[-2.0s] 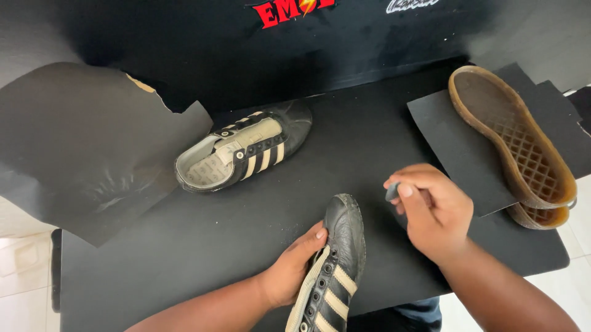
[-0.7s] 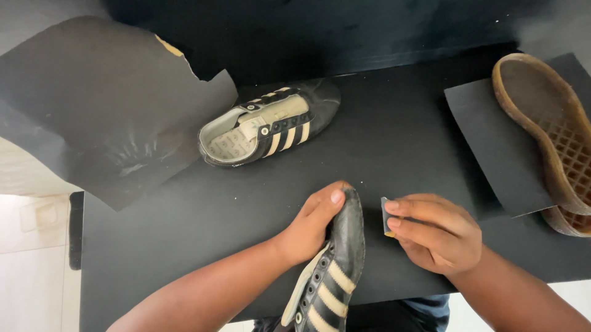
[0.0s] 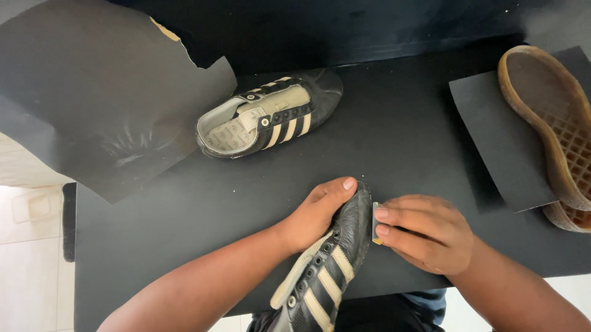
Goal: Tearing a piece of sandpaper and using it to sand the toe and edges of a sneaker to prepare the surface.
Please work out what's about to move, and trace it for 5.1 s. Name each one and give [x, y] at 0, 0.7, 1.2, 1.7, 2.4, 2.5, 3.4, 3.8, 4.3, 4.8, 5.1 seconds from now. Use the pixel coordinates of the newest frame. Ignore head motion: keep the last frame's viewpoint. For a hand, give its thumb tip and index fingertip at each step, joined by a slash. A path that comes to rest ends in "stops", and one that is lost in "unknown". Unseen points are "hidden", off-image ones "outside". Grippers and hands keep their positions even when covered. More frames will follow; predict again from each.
small folded piece of sandpaper: [376, 223] [375, 226] [371, 244] [379, 220] [376, 224] [371, 242] [375, 228] [369, 246] [375, 220] [367, 252] [368, 244]
left hand: [355, 180]/[347, 207] [364, 194]/[352, 219] stops
right hand: [381, 230]/[380, 228] [375, 231]/[378, 232] [374, 248]/[373, 251] [379, 224]/[379, 226] [377, 237]/[377, 231] [372, 248]/[371, 250] [376, 241]/[375, 236] [369, 257]/[369, 254] [378, 224]/[376, 227] [370, 260]/[369, 261] [370, 257]/[369, 253]

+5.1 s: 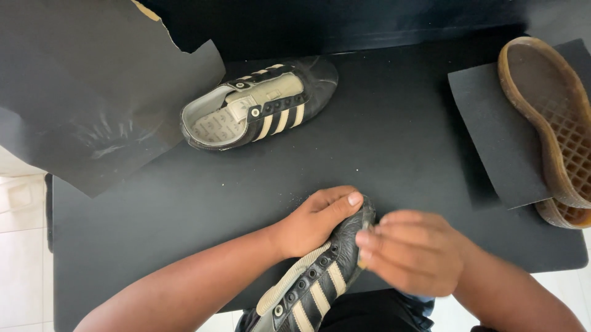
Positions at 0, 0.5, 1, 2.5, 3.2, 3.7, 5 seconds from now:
small folded piece of sandpaper: [363, 245] [368, 225] [363, 246] [365, 235] [366, 228] [364, 248] [365, 238]
right hand: [365, 259]/[364, 255] [370, 239]/[368, 233] [361, 263]/[362, 256] [369, 244]/[365, 242] [368, 240]/[365, 236] [365, 260]/[364, 256] [368, 250]/[365, 247]

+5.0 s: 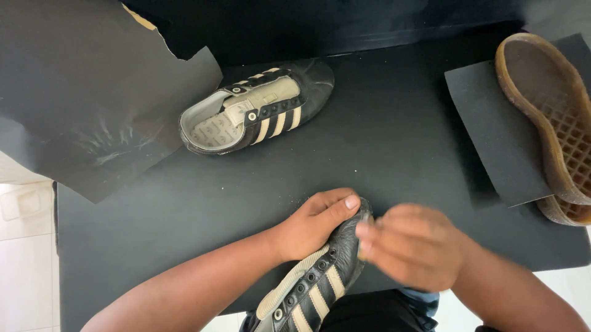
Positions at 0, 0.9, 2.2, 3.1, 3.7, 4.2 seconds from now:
small folded piece of sandpaper: [364, 239] [369, 220] [363, 244] [359, 256] [367, 229] [359, 254]
right hand: [366, 251]/[364, 248] [371, 230]/[370, 226] [363, 255]/[362, 254] [361, 269]/[364, 268] [368, 239]/[365, 238] [361, 263]/[360, 263]

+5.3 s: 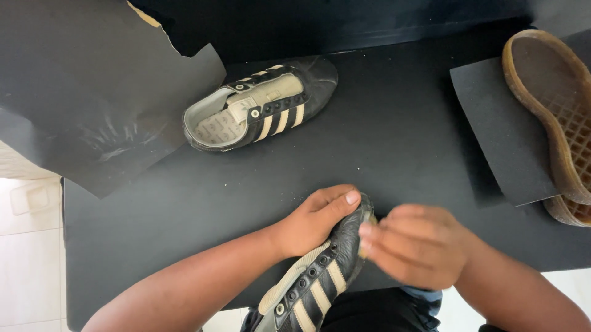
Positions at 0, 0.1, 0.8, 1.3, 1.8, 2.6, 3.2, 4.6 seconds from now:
small folded piece of sandpaper: [366, 236] [370, 224] [369, 225] [364, 242] [370, 221] [367, 237] [421, 192] [369, 233]
left hand: [357, 194]/[352, 219] [358, 196]/[346, 219] [357, 194]/[345, 218] [358, 195]/[347, 220] [357, 194]/[344, 218] [357, 196]/[349, 219] [358, 193]/[347, 220] [356, 193]/[338, 215]
right hand: [370, 247]/[365, 248] [371, 232]/[369, 233] [369, 234]/[369, 235] [367, 250]/[362, 252] [370, 225]/[371, 230] [367, 246]/[366, 247] [447, 188]/[431, 179] [370, 237]/[370, 238]

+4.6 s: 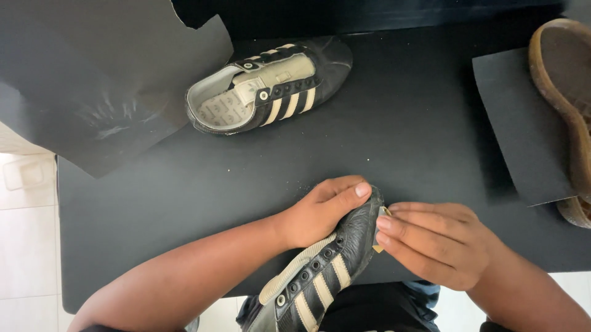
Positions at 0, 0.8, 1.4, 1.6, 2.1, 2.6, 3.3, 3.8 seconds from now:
small folded piece of sandpaper: [380, 230] [370, 254] [369, 230] [356, 260] [371, 224] [356, 259] [355, 262] [370, 221]
left hand: [368, 186]/[347, 208] [366, 185]/[352, 209] [358, 172]/[350, 201] [355, 169]/[347, 201] [357, 170]/[363, 205] [358, 172]/[350, 206] [354, 176]/[379, 203] [356, 182]/[365, 204]
right hand: [381, 233]/[381, 235] [369, 273]/[373, 265] [369, 238]/[369, 238] [355, 273]/[357, 270] [370, 234]/[370, 231] [357, 268]/[357, 268] [355, 271]/[355, 269] [370, 229]/[370, 229]

